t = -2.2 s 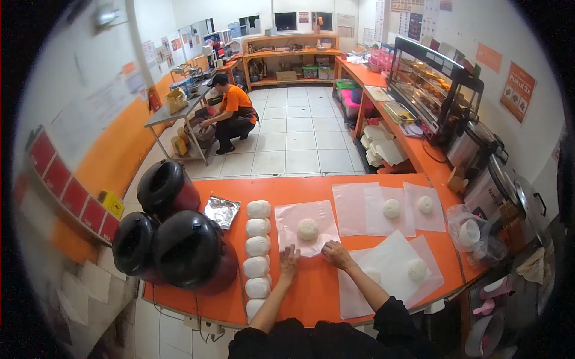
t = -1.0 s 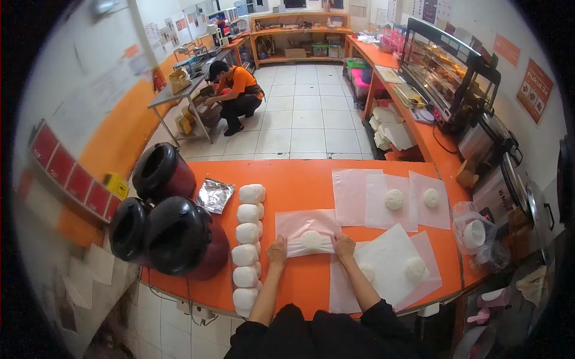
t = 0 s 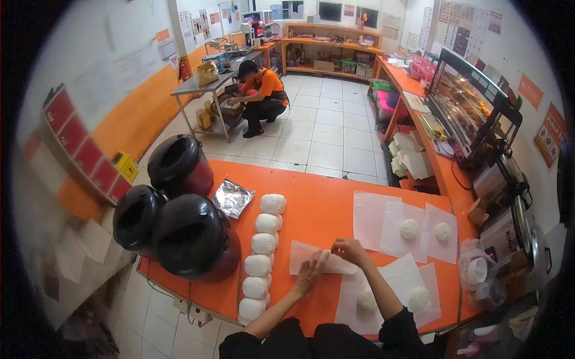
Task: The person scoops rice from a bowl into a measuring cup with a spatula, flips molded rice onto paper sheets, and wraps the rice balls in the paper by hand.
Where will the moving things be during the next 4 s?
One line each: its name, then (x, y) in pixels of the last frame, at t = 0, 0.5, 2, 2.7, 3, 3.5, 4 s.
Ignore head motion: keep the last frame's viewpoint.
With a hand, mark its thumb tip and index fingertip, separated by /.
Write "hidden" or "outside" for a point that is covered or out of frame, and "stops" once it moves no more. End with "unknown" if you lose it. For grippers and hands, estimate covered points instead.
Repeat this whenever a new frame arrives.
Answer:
rice ball with paper wrapper: (324, 261) (323, 265) (324, 268) (324, 271) (322, 270) (324, 296) (321, 300)
left hand: (320, 267)/(324, 254) (310, 270)/(308, 269) (310, 270)/(310, 267) (310, 275)/(310, 271) (309, 273)/(311, 263) (312, 302)/(318, 294) (306, 300)/(310, 292)
right hand: (335, 251)/(335, 251) (333, 271)/(333, 270) (337, 270)/(338, 268) (338, 274)/(337, 270) (333, 270)/(332, 260) (334, 290)/(332, 287) (336, 294)/(334, 292)

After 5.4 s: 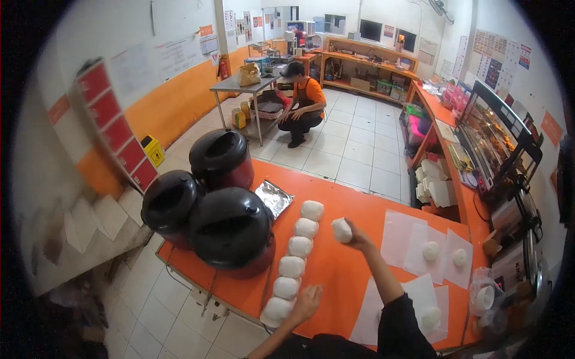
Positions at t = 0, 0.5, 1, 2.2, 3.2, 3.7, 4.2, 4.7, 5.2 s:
rice ball with paper wrapper: (341, 231) (319, 194) stops
rice ball with paper wrapper: hidden hidden hidden (399, 315) (398, 313) (399, 312) (400, 313) (385, 318) (381, 318)
left hand: (323, 294)/(320, 289) (328, 305)/(331, 293) (321, 314)/(329, 303) (357, 339)/(358, 336) (355, 340)/(355, 339) (353, 340)/(353, 338) (359, 337)/(362, 333) (339, 328)/(342, 328) (367, 301)/(361, 301)
right hand: (347, 218)/(336, 225) (312, 188)/(318, 188) (345, 211)/(342, 210) (373, 343)/(374, 340) (374, 342)/(375, 339) (373, 342)/(376, 339) (371, 341)/(374, 338) (381, 345)/(381, 342) (401, 326)/(395, 330)

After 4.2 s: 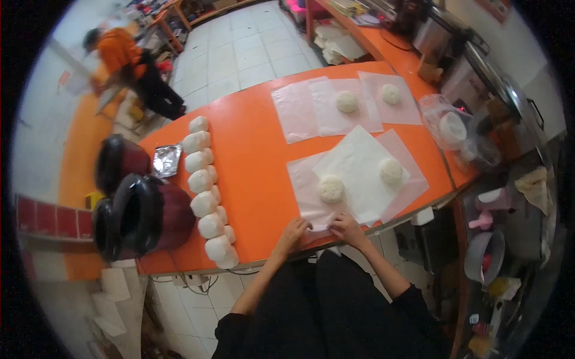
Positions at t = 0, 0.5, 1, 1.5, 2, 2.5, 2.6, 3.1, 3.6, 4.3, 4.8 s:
rice ball with paper wrapper: (331, 188) (317, 202) (316, 203) (309, 202) (311, 202) (312, 201) (312, 201) (312, 200) (301, 208) (304, 210) (319, 205)
left hand: (311, 234)/(311, 228) (285, 235)/(287, 233) (291, 192)/(287, 196) (314, 218)/(321, 204) (315, 220)/(320, 204) (315, 221)/(320, 204) (313, 222)/(319, 206) (316, 219)/(322, 204) (313, 213)/(312, 205) (299, 180)/(296, 179) (316, 205)/(309, 198)
right hand: (331, 231)/(331, 227) (343, 231)/(339, 228) (352, 200)/(352, 207) (342, 200)/(351, 206) (371, 201)/(359, 206) (347, 183)/(352, 172) (344, 179)/(349, 168) (323, 174)/(326, 165) (319, 204)/(318, 199) (314, 221)/(312, 212) (328, 200)/(324, 188)

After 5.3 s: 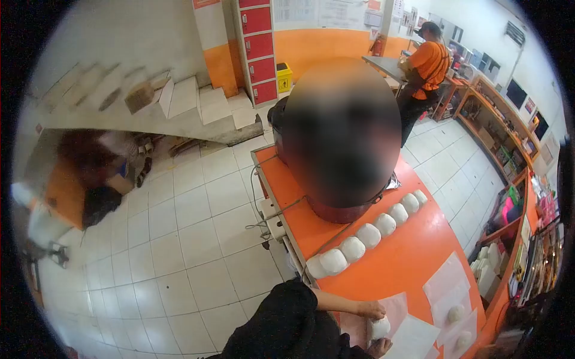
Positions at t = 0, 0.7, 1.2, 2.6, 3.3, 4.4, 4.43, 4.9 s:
rice ball with paper wrapper: (379, 327) (379, 327) (373, 332) (393, 263) (424, 220) (417, 195) stops
left hand: (375, 319)/(376, 316) (385, 322)/(387, 319) (375, 326)/(380, 322) (396, 263)/(392, 261) (379, 233)/(380, 224) (364, 241)/(362, 223) (365, 241)/(364, 223) (352, 311)/(357, 314)
right hand: (369, 340)/(375, 337) (379, 340)/(384, 339) (378, 338)/(385, 334) (402, 279)/(405, 274) (433, 214)/(425, 216) (425, 190)/(426, 192) (426, 190)/(428, 192) (402, 330)/(403, 327)

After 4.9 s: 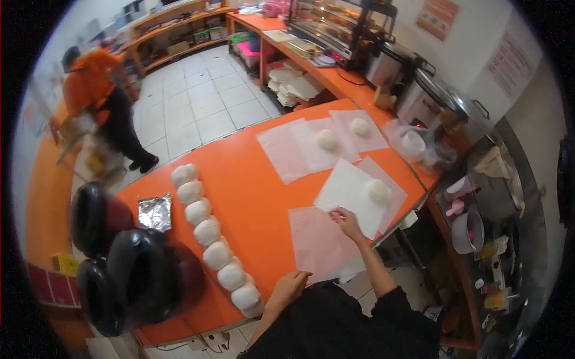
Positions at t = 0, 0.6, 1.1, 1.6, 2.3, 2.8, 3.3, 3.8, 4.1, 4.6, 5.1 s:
rice ball with paper wrapper: (377, 190) (377, 190) (379, 195) (375, 197) (359, 199) (376, 192) (378, 196) (371, 197) (370, 201) stops
left hand: (303, 282)/(307, 275) (359, 243)/(359, 231) (370, 225)/(371, 225) (362, 197)/(361, 201) (378, 206)/(383, 193) (383, 192)/(388, 176) (383, 187)/(381, 185) (369, 198)/(364, 190) (363, 201)/(363, 199) (361, 207)/(360, 205) (364, 205)/(365, 198)
right hand: (333, 215)/(329, 213) (385, 227)/(387, 225) (393, 218)/(392, 212) (398, 207)/(397, 205) (374, 180)/(377, 172) (384, 184)/(385, 183) (384, 203)/(383, 201) (382, 195)/(378, 190) (382, 202)/(381, 198) (384, 206)/(383, 202) (380, 198)/(377, 193)

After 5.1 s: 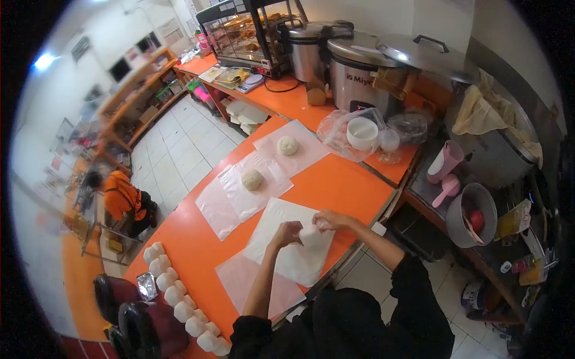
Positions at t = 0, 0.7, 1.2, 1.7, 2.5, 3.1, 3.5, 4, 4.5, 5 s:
rice ball with paper wrapper: (310, 235) (284, 264) (226, 287) (186, 313) (191, 336) stops
rice ball with paper wrapper: (252, 180) (252, 180) (252, 180) (252, 180) (252, 180) (252, 185) (247, 210) (244, 210) (249, 209) (249, 209)
left hand: (303, 241)/(301, 233) (272, 262)/(275, 253) (209, 295)/(224, 283) (183, 328)/(178, 328) (197, 344)/(179, 349) (242, 220)/(238, 212) (232, 237)/(231, 235) (222, 223)/(222, 222) (224, 213)/(223, 214) (248, 216)/(243, 203)
right hand: (319, 228)/(314, 222) (294, 256)/(296, 254) (229, 284)/(224, 278) (176, 315)/(184, 310) (221, 252)/(218, 249) (250, 217)/(248, 214) (273, 210)/(269, 206) (249, 213)/(246, 207) (259, 194)/(269, 197) (235, 189)/(229, 179)

